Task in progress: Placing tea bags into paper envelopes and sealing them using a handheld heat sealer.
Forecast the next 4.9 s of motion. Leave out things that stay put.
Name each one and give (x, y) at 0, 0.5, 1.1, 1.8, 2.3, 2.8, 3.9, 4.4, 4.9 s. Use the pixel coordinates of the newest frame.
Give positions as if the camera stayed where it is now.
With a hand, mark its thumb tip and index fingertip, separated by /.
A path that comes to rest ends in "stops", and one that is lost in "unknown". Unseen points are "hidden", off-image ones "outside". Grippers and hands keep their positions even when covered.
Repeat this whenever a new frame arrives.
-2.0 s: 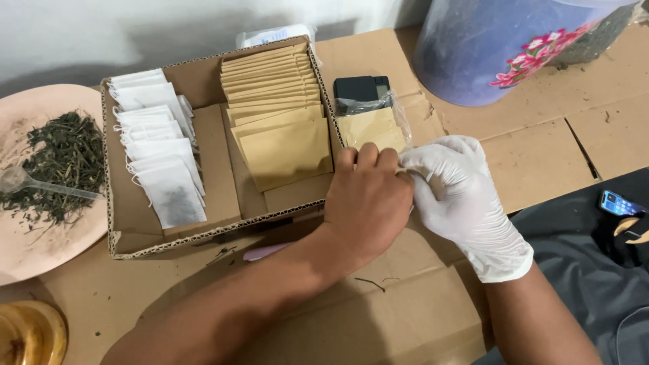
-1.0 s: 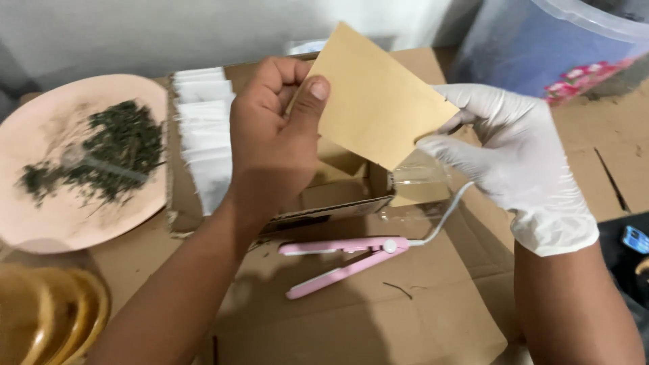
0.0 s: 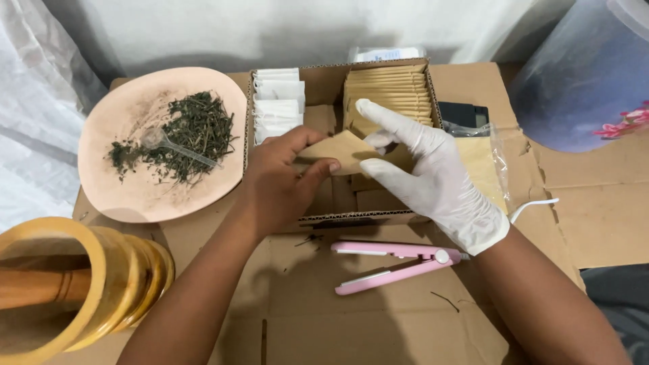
brown paper envelope: (340, 152) (339, 158) (333, 161) (339, 155) (347, 157) (344, 160) (328, 140) (334, 139) (349, 125)
left hand: (332, 160)/(331, 148) (343, 176)/(342, 151) (339, 168)/(327, 138) (332, 152)/(336, 128) (331, 155)/(340, 136) (336, 157)/(338, 129) (309, 135)/(273, 81) (321, 142)/(303, 106) (308, 133)/(298, 108)
right hand: (364, 161)/(365, 106) (358, 166)/(355, 120) (348, 181)/(352, 114) (357, 166)/(355, 115) (356, 162)/(358, 115) (360, 156)/(355, 131) (385, 182)/(335, 141) (370, 152)/(349, 146) (373, 138)/(376, 108)

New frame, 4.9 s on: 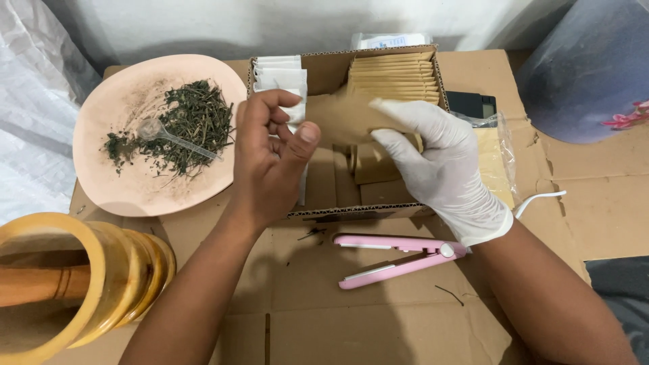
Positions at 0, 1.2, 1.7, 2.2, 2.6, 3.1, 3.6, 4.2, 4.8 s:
brown paper envelope: (353, 120) (393, 157) (398, 148) (394, 147) (388, 139) stops
white filled tea bag: hidden (282, 151) (282, 151) (282, 151) (287, 160) (292, 170) (294, 171) (300, 170) (333, 163)
left hand: (309, 129)/(299, 103) (351, 184)/(351, 167) (358, 201)/(360, 171) (362, 198)/(363, 147) (323, 157)/(330, 144) (294, 165)/(286, 147) (261, 160)/(272, 160) (285, 148)/(278, 160) (332, 172)/(331, 113)
right hand: (375, 134)/(379, 102) (409, 130)/(397, 114) (406, 130)/(398, 105) (392, 138)/(385, 110) (353, 159)/(347, 132) (340, 173)/(321, 150) (344, 179)/(328, 160) (346, 180)/(328, 156) (349, 158)/(339, 160)

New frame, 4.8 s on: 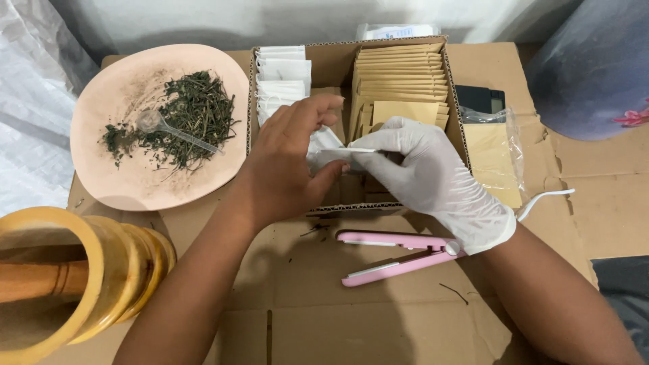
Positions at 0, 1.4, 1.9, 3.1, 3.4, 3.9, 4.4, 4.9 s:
white filled tea bag: (340, 159) (382, 145) (379, 147) (366, 151) (367, 156) (367, 161) (359, 150) (360, 155)
pink handheld heat sealer: (402, 253) (402, 253) (402, 253) (402, 253) (405, 255) (413, 266) (447, 99) (401, 132)
left hand: (338, 168)/(338, 106) (315, 154)/(329, 137) (272, 147)/(288, 129) (351, 168)/(357, 162) (352, 169)/(358, 162) (351, 172)/(355, 166) (344, 159)/(350, 156) (345, 161)/(343, 163)
right hand: (355, 153)/(346, 156) (381, 126)/(368, 124) (385, 126)/(370, 121) (420, 149)/(422, 118) (403, 272)/(395, 248) (416, 277)/(396, 266) (438, 128)/(424, 59) (356, 156)/(375, 94)

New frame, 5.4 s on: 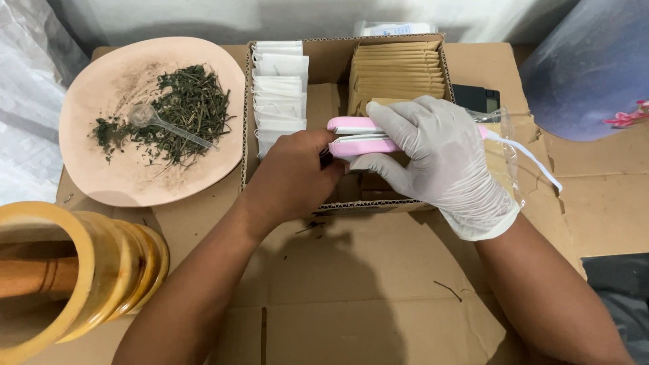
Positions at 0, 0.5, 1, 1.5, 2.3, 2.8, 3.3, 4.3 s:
left hand: (344, 161)/(342, 156) (344, 163)/(342, 158) (344, 163)/(347, 158) (347, 174)/(340, 150) (374, 215)/(370, 205) (373, 191)/(354, 183) (374, 186)/(353, 191) (369, 185)/(351, 194)
right hand: (354, 148)/(371, 111) (350, 152)/(372, 120) (352, 152)/(371, 118) (358, 154)/(376, 122) (363, 151)/(377, 124) (372, 148)/(379, 131) (362, 150)/(380, 136) (360, 152)/(388, 144)

